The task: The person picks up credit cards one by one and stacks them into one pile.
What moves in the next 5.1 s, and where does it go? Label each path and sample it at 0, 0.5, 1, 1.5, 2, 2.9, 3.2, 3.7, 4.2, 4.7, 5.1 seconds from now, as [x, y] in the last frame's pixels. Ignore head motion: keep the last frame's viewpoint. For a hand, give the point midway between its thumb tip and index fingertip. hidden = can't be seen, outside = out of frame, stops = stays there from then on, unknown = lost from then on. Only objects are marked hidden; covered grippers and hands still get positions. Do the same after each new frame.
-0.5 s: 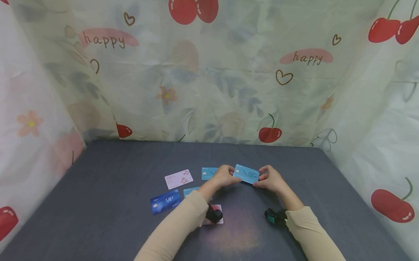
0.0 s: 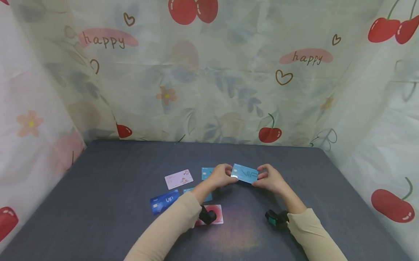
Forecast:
light blue VIP card: [245, 173] [243, 174] [241, 174] [240, 175] [238, 177] [234, 180] [233, 181] [230, 181] [229, 183] [227, 184] [226, 184]
left hand: [234, 172] [233, 170] [231, 170] [229, 171] [227, 173] [223, 175] [222, 176] [218, 177] [217, 179] [216, 180] [214, 181]
right hand: [253, 175] [252, 175] [251, 175] [249, 176] [247, 177] [244, 179] [243, 179] [241, 180] [239, 181] [238, 182] [236, 183]

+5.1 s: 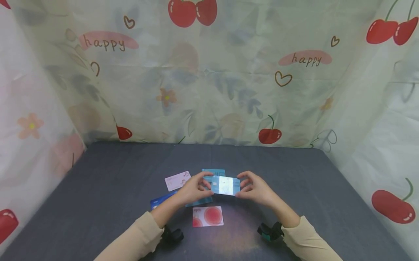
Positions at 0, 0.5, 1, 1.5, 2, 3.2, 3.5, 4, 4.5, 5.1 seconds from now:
light blue VIP card: [226, 186] [223, 187] [221, 189] [218, 191] [215, 193] [211, 197] [210, 199] [209, 201] [209, 203] [208, 205]
left hand: [214, 182] [212, 183] [208, 185] [205, 187] [203, 189] [199, 194] [198, 196] [197, 198] [197, 200] [196, 202]
right hand: [236, 184] [234, 185] [231, 187] [228, 188] [226, 190] [222, 195] [221, 196] [220, 198] [220, 199] [219, 202]

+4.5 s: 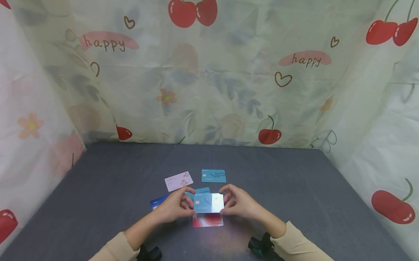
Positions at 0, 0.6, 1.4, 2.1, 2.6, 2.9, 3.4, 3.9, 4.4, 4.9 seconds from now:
light blue VIP card: [209, 203] [208, 205] [208, 210] [208, 213] [208, 214] stops
left hand: [197, 200] [196, 202] [196, 207] [197, 211] [197, 212] stops
right hand: [220, 200] [219, 202] [218, 205] [219, 208] [218, 210] stops

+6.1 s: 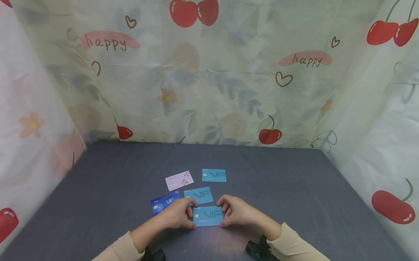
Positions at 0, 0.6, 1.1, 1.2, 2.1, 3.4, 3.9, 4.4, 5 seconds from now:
left hand: [198, 214] [198, 214] [196, 211] [195, 210] [186, 195] stops
right hand: [219, 212] [218, 211] [217, 205] [217, 204] [216, 192] [210, 191] stops

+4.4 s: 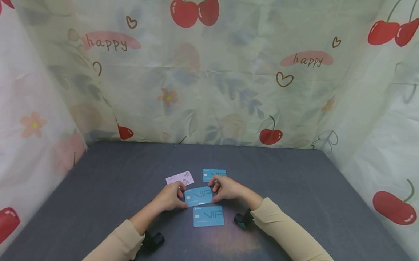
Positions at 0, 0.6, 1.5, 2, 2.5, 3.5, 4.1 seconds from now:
light blue VIP card: [198, 196] [198, 196] [200, 192] [201, 187] [202, 185] stops
left hand: [188, 196] [189, 196] [191, 192] [192, 185] stops
right hand: [211, 191] [211, 191] [212, 187] [213, 183] [214, 182] stops

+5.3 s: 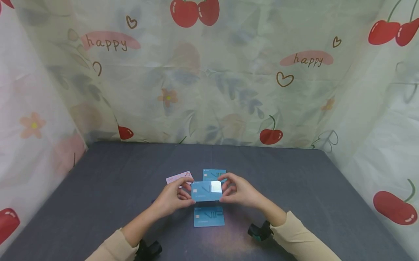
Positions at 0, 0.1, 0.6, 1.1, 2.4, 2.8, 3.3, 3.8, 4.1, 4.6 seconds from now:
light blue VIP card: [206, 191] [207, 192] [207, 196] [207, 198] [208, 204] [209, 206] [209, 209] [209, 212] stops
left hand: [195, 189] [195, 190] [196, 193] [197, 196] [198, 202] [198, 204] [198, 207] [199, 210] stops
right hand: [218, 188] [219, 189] [219, 192] [219, 195] [220, 200] [220, 202] [220, 205] [221, 208] stops

